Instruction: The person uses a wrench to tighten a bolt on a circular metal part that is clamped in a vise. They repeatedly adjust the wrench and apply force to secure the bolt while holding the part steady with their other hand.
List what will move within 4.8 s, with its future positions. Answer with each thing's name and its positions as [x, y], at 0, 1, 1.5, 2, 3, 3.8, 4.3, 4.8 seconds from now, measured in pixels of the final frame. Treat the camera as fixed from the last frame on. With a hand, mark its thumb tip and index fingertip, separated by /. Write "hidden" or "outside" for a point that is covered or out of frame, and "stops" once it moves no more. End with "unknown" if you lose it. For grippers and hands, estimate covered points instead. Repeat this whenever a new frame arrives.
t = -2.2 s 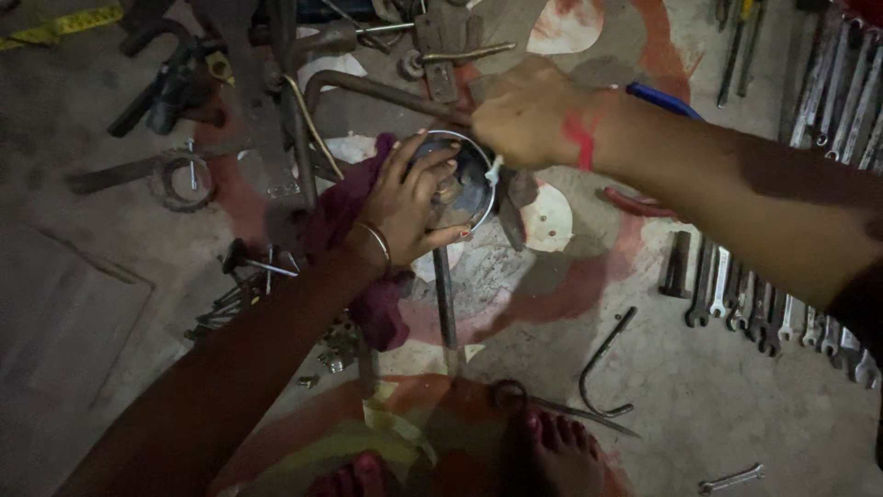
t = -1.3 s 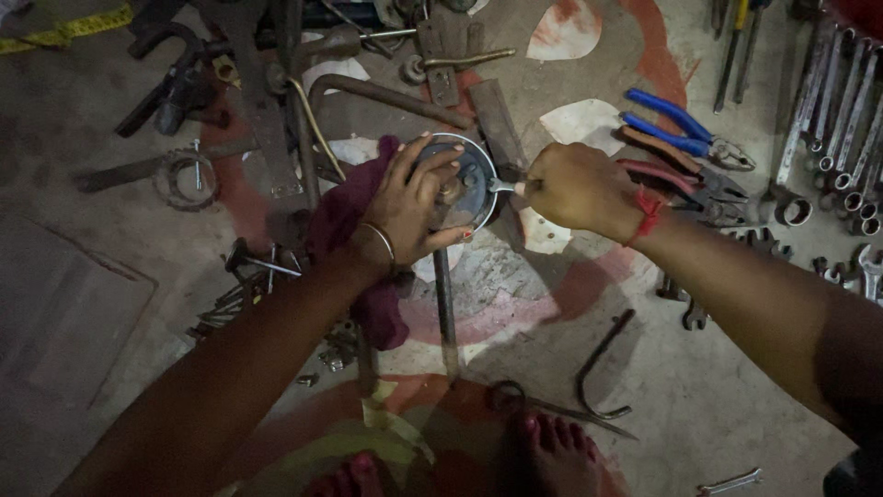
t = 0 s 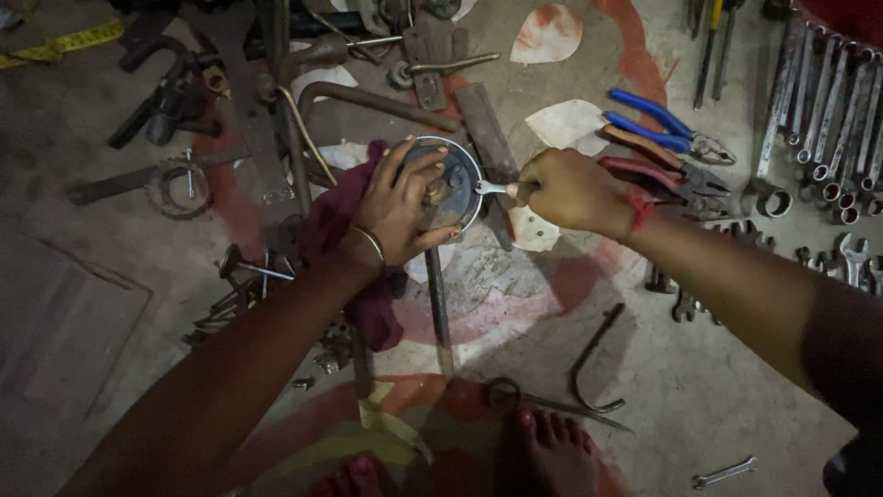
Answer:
small silver open-end wrench: [504, 189] [496, 182] [495, 177] [494, 171] [505, 179] [489, 171] [495, 177] [502, 183]
right hand: [520, 195]/[523, 194] [507, 187]/[518, 199] [502, 168]/[503, 163] [524, 164]/[530, 152] [533, 177]/[521, 179] [505, 154]/[516, 137] [478, 142]/[480, 134] [520, 183]/[521, 182]

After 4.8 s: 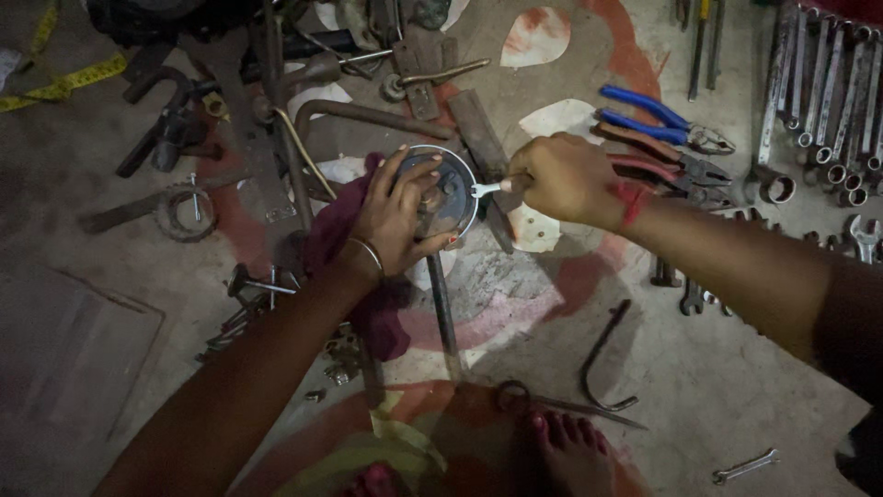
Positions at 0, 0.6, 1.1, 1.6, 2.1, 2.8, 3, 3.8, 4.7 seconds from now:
small silver open-end wrench: [497, 188] [497, 188] [486, 174] [503, 172] [495, 192] [492, 163] [497, 187] [495, 183] [498, 194]
right hand: [514, 187]/[515, 185] [504, 188]/[518, 192] [502, 164]/[516, 154] [521, 176]/[525, 169] [506, 195]/[515, 196] [526, 158]/[529, 159] [508, 189]/[519, 199] [509, 186]/[520, 190] [507, 191]/[528, 205]

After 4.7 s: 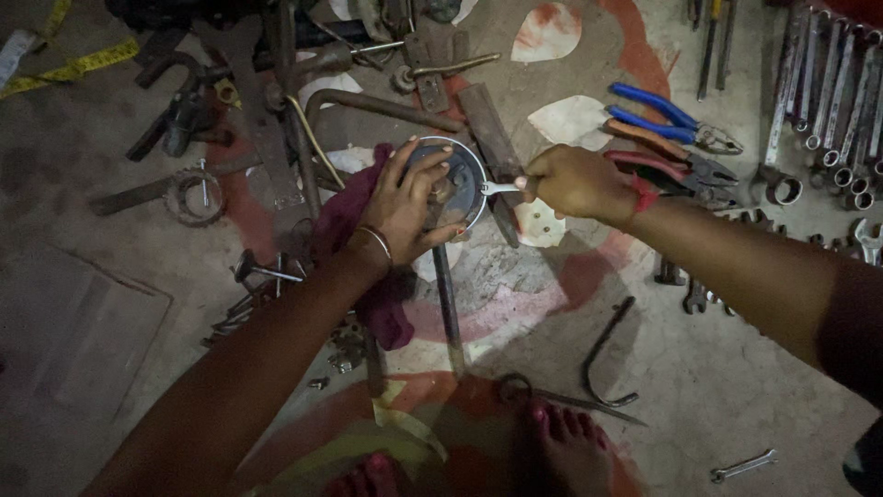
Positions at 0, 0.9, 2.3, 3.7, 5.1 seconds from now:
small silver open-end wrench: [508, 188] [498, 183] [499, 186] [510, 178] [494, 171]
right hand: [517, 185]/[537, 200] [510, 187]/[529, 200] [511, 192]/[518, 197] [535, 184]/[528, 182] [526, 161]/[536, 157]

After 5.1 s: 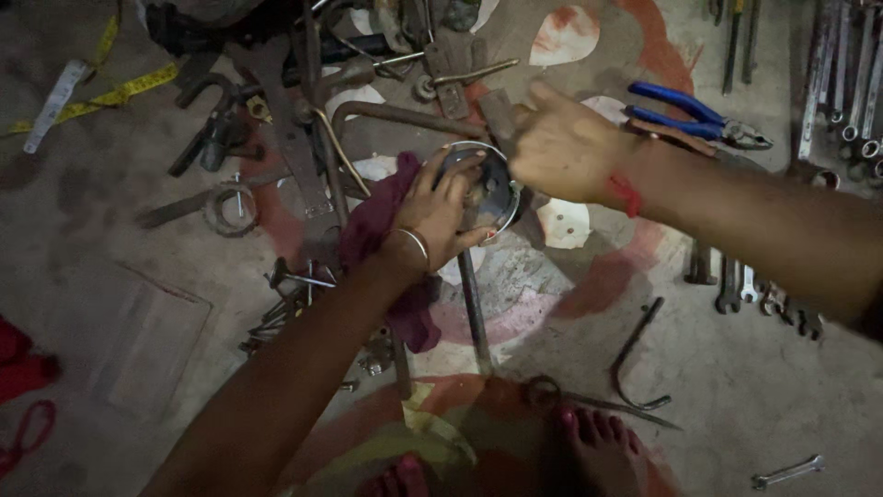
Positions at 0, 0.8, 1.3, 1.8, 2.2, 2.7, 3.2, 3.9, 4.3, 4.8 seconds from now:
small silver open-end wrench: [516, 182] [592, 153] [603, 173] [614, 193] [599, 190] stops
left hand: [491, 238]/[474, 168] [487, 241]/[464, 176] [460, 243]/[477, 183] [469, 241]/[479, 170] stops
right hand: [547, 172]/[558, 168] [519, 197]/[528, 194] [553, 216]/[553, 210] [516, 223]/[522, 211] [506, 214]/[511, 207] stops

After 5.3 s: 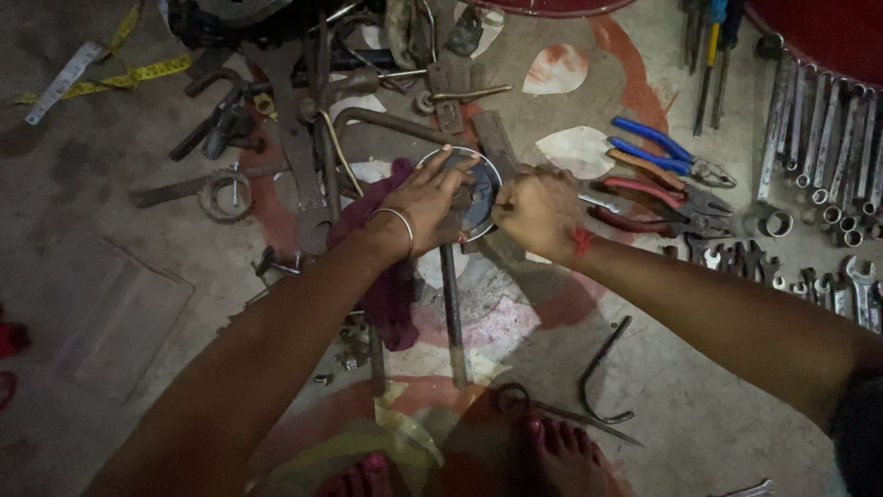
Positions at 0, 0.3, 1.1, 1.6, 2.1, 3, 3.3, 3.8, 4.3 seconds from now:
left hand: [461, 241]/[468, 180] [460, 241]/[467, 180] [460, 241]/[473, 167] [459, 248]/[472, 175] [457, 247]/[459, 180] [341, 130]/[325, 72] [313, 138]/[312, 75] [308, 162]/[315, 103] [392, 196]/[397, 147]

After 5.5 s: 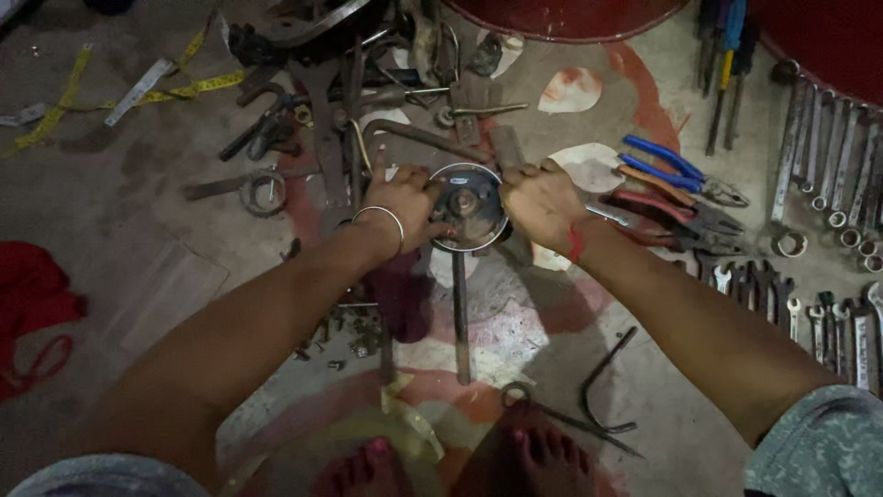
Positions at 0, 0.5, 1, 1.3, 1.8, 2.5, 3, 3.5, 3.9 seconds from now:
small silver open-end wrench: [597, 213] [530, 180] [560, 195] [540, 203] [568, 208] [522, 210] stops
left hand: [447, 233]/[438, 184] [444, 242]/[440, 186] [442, 237]/[464, 188] [467, 241]/[458, 193] [480, 250]/[480, 177] [482, 253]/[480, 179] [484, 252]/[482, 190] [478, 257]/[487, 198] [471, 256]/[476, 212]
right hand: [520, 209]/[517, 203] [527, 191]/[535, 188] [570, 201]/[560, 188] [544, 201]/[552, 187] [563, 214]/[569, 198] [538, 235]/[546, 224] [538, 233]/[538, 216] [549, 227]/[541, 210] [556, 212]/[559, 203]

